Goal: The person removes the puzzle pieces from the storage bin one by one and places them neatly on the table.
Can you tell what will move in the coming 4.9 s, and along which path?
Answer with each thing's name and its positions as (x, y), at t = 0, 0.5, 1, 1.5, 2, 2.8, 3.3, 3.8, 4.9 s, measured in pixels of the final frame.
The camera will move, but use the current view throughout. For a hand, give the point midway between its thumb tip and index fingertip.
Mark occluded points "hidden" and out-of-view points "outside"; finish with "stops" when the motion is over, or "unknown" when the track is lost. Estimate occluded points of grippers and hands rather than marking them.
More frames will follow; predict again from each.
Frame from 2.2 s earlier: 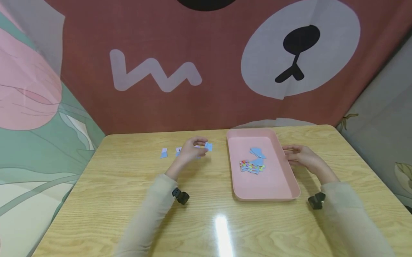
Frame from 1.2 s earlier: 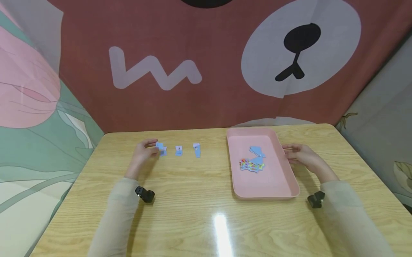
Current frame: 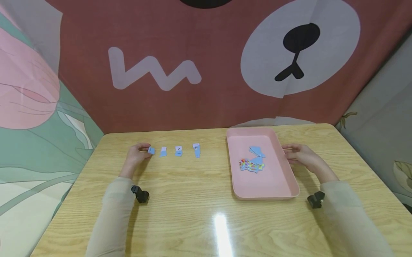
left hand: (151, 150) (151, 150) (151, 148) (175, 140) (211, 142) (245, 150) (251, 158) (254, 161) (254, 167)

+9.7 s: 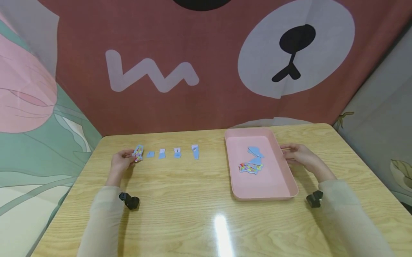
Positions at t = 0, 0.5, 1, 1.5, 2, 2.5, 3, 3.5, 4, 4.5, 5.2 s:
left hand: (136, 155) (136, 156) (135, 155) (146, 148) (177, 143) (211, 143) (236, 149) (252, 159) (252, 162) (251, 165) (251, 167)

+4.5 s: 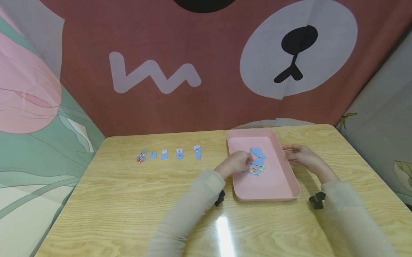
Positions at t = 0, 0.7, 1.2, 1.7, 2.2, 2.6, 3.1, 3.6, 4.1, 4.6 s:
wide multicolored puzzle piece: (252, 170) (252, 169) (252, 170) (250, 161) (236, 152) (224, 147) (209, 151) (201, 160) (198, 167) (198, 168)
left hand: (253, 166) (253, 168) (253, 168) (252, 159) (237, 149) (225, 145) (210, 149) (201, 157) (198, 163) (198, 166)

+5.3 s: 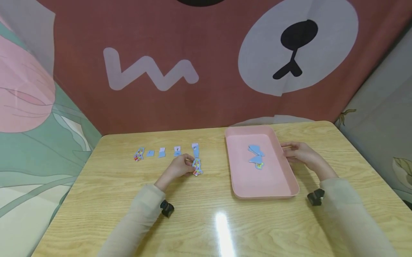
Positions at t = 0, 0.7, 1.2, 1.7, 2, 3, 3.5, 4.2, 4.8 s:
blue triangular puzzle piece: (256, 159) (256, 159) (256, 159) (256, 159) (256, 159) (250, 159) (251, 162) (252, 162) (245, 154)
left hand: (196, 165) (201, 160) (224, 152) (241, 155) (247, 157) (251, 160) (251, 162) (253, 163) (246, 152)

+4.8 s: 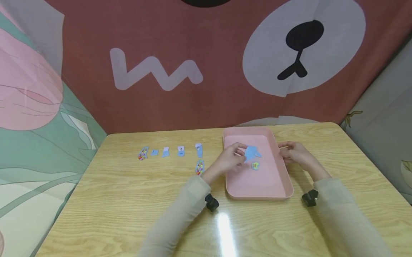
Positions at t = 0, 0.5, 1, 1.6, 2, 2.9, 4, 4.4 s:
blue triangular puzzle piece: (249, 154) (232, 151) (214, 152) (196, 156) (186, 160) (181, 165) stops
left hand: (249, 153) (232, 148) (213, 149) (195, 154) (186, 157) (182, 163) (181, 163) (188, 157)

